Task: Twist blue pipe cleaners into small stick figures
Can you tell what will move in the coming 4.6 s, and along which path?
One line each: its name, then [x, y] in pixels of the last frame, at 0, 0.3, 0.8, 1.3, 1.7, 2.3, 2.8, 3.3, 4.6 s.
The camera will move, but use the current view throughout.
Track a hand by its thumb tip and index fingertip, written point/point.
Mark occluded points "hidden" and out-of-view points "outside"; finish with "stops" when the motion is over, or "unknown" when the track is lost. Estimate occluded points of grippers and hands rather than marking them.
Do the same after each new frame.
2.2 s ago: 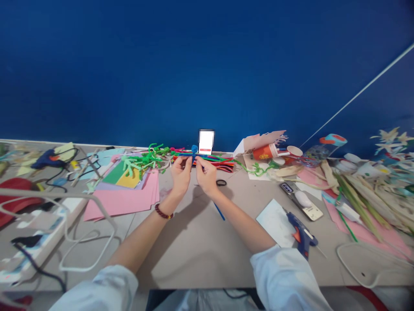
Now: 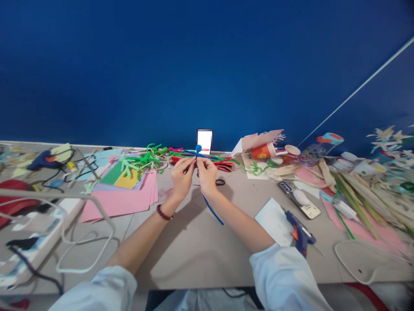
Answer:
blue pipe cleaner stick figure: [197, 158] [197, 158] [197, 158] [196, 157] [196, 158] [192, 159] [191, 157] [188, 160] [191, 159]
left hand: [194, 163]/[196, 158] [195, 162]/[197, 158] [196, 162]/[196, 158] [196, 160]/[195, 157] [195, 159]/[194, 156] stops

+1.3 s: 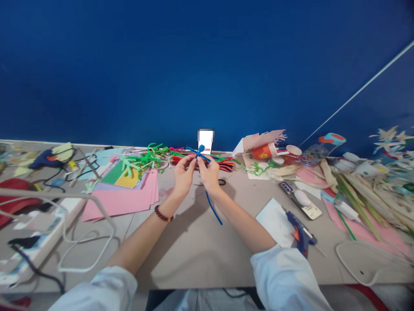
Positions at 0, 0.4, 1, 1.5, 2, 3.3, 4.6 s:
blue pipe cleaner stick figure: [197, 157] [197, 157] [193, 159] [192, 157] [189, 160] [192, 159] [198, 164]

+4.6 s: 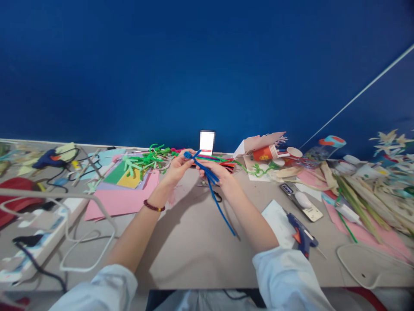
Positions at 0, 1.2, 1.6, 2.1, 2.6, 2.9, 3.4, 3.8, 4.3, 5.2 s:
blue pipe cleaner stick figure: [200, 165] [200, 167] [196, 158] [194, 158] [200, 165] [199, 166] [192, 158] [193, 161] [198, 167] [193, 159]
left hand: [196, 161]/[195, 154] [196, 164]/[193, 163] [187, 151]/[191, 159] [195, 161]/[193, 163] [197, 163]/[197, 162] [193, 162]/[192, 158] [188, 152]/[191, 163] [196, 161]/[193, 162] stops

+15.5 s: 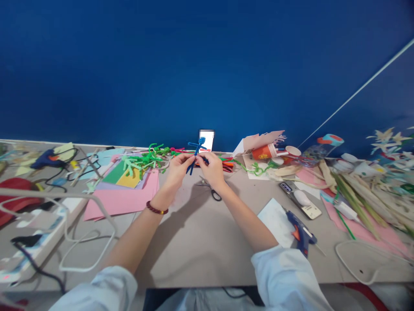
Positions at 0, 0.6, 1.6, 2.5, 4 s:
left hand: [196, 157]/[194, 156] [197, 160]/[196, 162] [199, 159]/[200, 164] [198, 157]/[198, 159] [201, 158]/[200, 159]

